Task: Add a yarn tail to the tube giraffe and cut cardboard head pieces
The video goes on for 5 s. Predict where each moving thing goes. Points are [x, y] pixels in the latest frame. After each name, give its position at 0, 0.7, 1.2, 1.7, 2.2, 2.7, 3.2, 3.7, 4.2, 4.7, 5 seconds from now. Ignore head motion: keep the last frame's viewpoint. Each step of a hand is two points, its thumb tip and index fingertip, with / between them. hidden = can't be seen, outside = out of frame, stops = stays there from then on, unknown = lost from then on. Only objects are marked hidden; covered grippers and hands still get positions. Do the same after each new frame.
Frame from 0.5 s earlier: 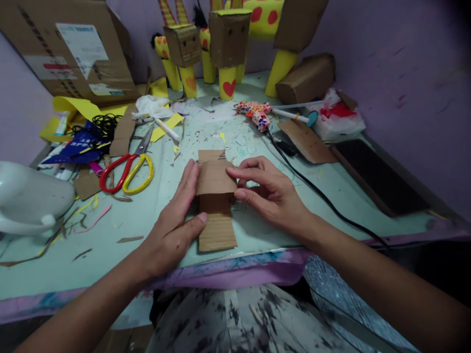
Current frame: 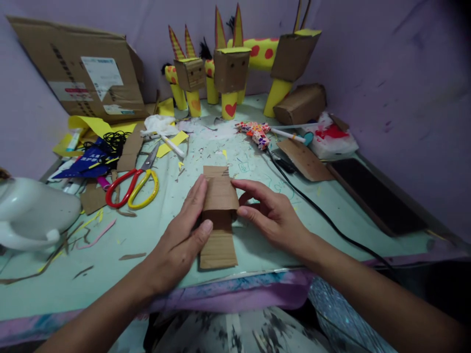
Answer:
folded brown cardboard head piece: [219, 206] [214, 206] [216, 207] [214, 209] [214, 207] [216, 197] [210, 196] [215, 196] [217, 194] [219, 192] [214, 193]
left hand: [211, 222]/[206, 180] [196, 211]/[197, 182] [198, 214]/[200, 185] [192, 214]/[202, 186] [190, 214]/[202, 187] [191, 213]/[209, 189] [213, 216]/[205, 182] [208, 217]/[218, 188] [211, 215]/[217, 189] [211, 209]/[216, 182] [206, 202]/[193, 174]
right hand: [237, 211]/[229, 185] [233, 215]/[232, 184] [230, 218]/[233, 186] [230, 235]/[229, 186] [231, 278]/[235, 181] [234, 217]/[232, 177] [227, 213]/[227, 183] [236, 170]/[232, 171] [219, 159]/[222, 157] [223, 209]/[211, 172] [216, 204]/[213, 170]

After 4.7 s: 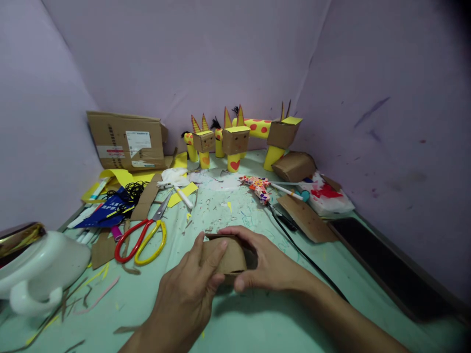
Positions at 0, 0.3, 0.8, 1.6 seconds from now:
folded brown cardboard head piece: [227, 257] [221, 256] [219, 246] [218, 253]
left hand: [218, 274]/[224, 243] [213, 265]/[203, 232] [216, 242]/[209, 215] [214, 251]/[209, 220]
right hand: [231, 282]/[220, 234] [224, 272]/[221, 231] [229, 242]/[225, 215] [214, 262]/[222, 224]

